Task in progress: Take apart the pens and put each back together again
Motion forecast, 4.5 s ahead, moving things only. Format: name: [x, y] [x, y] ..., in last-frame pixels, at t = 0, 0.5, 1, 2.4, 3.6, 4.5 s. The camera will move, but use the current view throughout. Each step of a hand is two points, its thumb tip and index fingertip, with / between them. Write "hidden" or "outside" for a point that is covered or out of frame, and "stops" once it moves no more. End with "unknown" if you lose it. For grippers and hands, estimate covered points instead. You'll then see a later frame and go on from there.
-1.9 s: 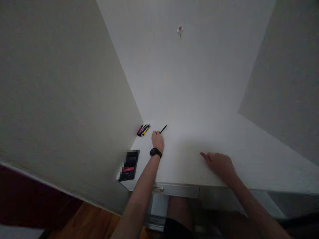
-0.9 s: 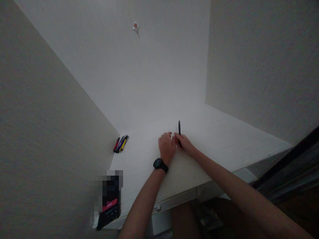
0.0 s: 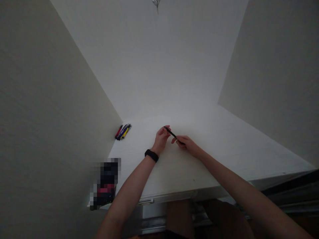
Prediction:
black pen barrel: [173, 135] [172, 134] [173, 133] [177, 133] [181, 136] [176, 140]
thin ink refill: hidden hidden hidden hidden [174, 131] [169, 136]
left hand: [167, 127]/[169, 128] [167, 128]/[167, 130] [167, 126]/[168, 125] [171, 129]/[172, 128] [160, 136]/[159, 133] [162, 130]/[163, 135]
right hand: [176, 135]/[174, 143] [175, 136]/[176, 142] [176, 133]/[172, 138] [176, 133]/[173, 133] [176, 133]/[175, 134] [171, 138]/[173, 142]

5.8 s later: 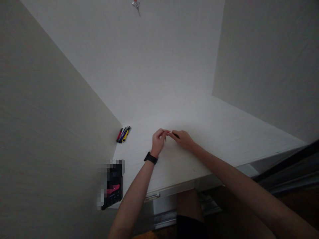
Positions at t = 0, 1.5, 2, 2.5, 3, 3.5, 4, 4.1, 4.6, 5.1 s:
black pen barrel: [175, 135] [172, 132] [166, 131] [165, 131] [170, 130] [182, 130] [183, 130] stops
black pen clicker cap: hidden hidden [175, 133] [184, 127] [186, 125] hidden hidden hidden hidden hidden
left hand: [166, 130]/[168, 132] [166, 130]/[167, 131] [160, 127]/[161, 129] [158, 127]/[160, 130] [164, 127]/[162, 129] [171, 131]/[169, 128] [164, 128]/[166, 128] [164, 128]/[165, 128] [162, 128]/[163, 129] [162, 128]/[163, 129]
right hand: [169, 134]/[171, 138] [172, 133]/[172, 130] [173, 133]/[171, 135] [185, 127]/[185, 128] [183, 125]/[184, 125] [186, 124]/[183, 127] [187, 124]/[183, 126] [187, 124]/[182, 126] [186, 123]/[183, 126] [188, 122]/[184, 124]

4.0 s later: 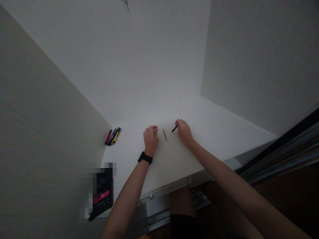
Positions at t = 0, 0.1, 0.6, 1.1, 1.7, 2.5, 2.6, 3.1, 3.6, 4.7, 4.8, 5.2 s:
left hand: [156, 128]/[158, 128] [156, 128]/[157, 127] [154, 128]/[155, 129] [154, 128]/[155, 129] [154, 128]/[155, 129] [139, 129]/[139, 130] [136, 129]/[137, 131] [140, 129]/[140, 132] [152, 128]/[152, 130] [165, 132]/[167, 133] stops
right hand: [179, 123]/[175, 126] [178, 123]/[174, 126] [178, 122]/[175, 126] [179, 121]/[175, 123] [176, 130]/[174, 129] [181, 128]/[180, 129] [182, 127]/[182, 129] [176, 134]/[177, 134] [176, 131]/[177, 131] [172, 130]/[171, 131] stops

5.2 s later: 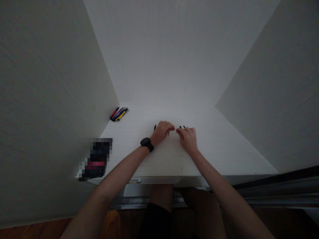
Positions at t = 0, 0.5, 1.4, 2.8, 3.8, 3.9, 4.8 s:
thin ink refill: [169, 132] [169, 132] [170, 130] [170, 131] [177, 133] [177, 135] [173, 125]
left hand: [174, 128]/[174, 130] [173, 127]/[173, 129] [178, 129]/[177, 127] [171, 122]/[169, 123] [172, 133]/[172, 135] [171, 133]/[173, 134] [174, 125]/[175, 122]
right hand: [178, 130]/[176, 130] [177, 131]/[176, 130] [176, 133]/[175, 132] [178, 132]/[175, 129] [183, 129]/[181, 125] [186, 128]/[184, 124] [177, 132]/[176, 130]

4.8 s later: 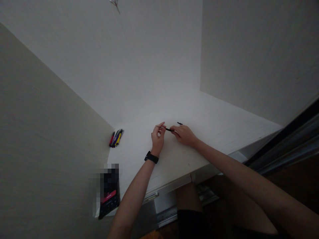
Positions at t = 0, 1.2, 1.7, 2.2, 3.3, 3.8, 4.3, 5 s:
black pen barrel: [170, 130] [159, 128] [161, 129] [163, 129] [164, 129] [165, 128] [175, 118] [168, 128]
thin ink refill: [164, 127] [149, 123] [150, 123] [151, 126] [152, 126] [154, 125] [170, 108] [157, 128]
black pen clicker cap: [180, 123] [178, 124] [173, 128] [171, 132] [172, 130] [172, 129] [174, 129] [177, 130]
left hand: [165, 127]/[165, 124] [157, 125]/[159, 127] [159, 126]/[161, 127] [161, 127]/[162, 127] [163, 126]/[164, 126] [165, 127]/[166, 125] [161, 135]/[159, 136] [145, 126]/[145, 126]
right hand: [172, 131]/[170, 130] [176, 129]/[177, 130] [177, 127]/[172, 129] [173, 130]/[171, 132] [171, 129]/[171, 130] [172, 130]/[170, 130] [177, 123]/[175, 123] [174, 129]/[171, 129]

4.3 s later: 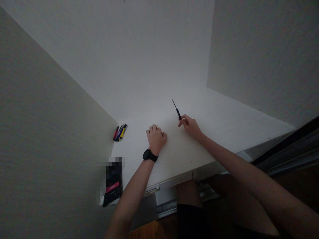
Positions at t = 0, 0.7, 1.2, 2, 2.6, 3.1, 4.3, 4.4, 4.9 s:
black pen barrel: [179, 115] [172, 125] [171, 124] [171, 125] [171, 125] [170, 127] [172, 125] stops
black pen tip section: hidden [155, 133] [155, 133] [155, 133] [155, 133] hidden [150, 123] stops
thin ink refill: [174, 104] [161, 124] stops
left hand: [164, 132]/[162, 133] [149, 122]/[149, 122] [151, 121]/[152, 123] [149, 122]/[150, 123] [151, 122]/[152, 124] [157, 123]/[154, 121] [148, 122]/[148, 124] [148, 122]/[149, 124] [152, 122]/[151, 123]
right hand: [181, 120]/[179, 120] [177, 126]/[174, 126] [177, 126]/[174, 125] [177, 127]/[174, 126] [177, 126]/[174, 126] [176, 128]/[174, 128] [178, 126]/[176, 127] stops

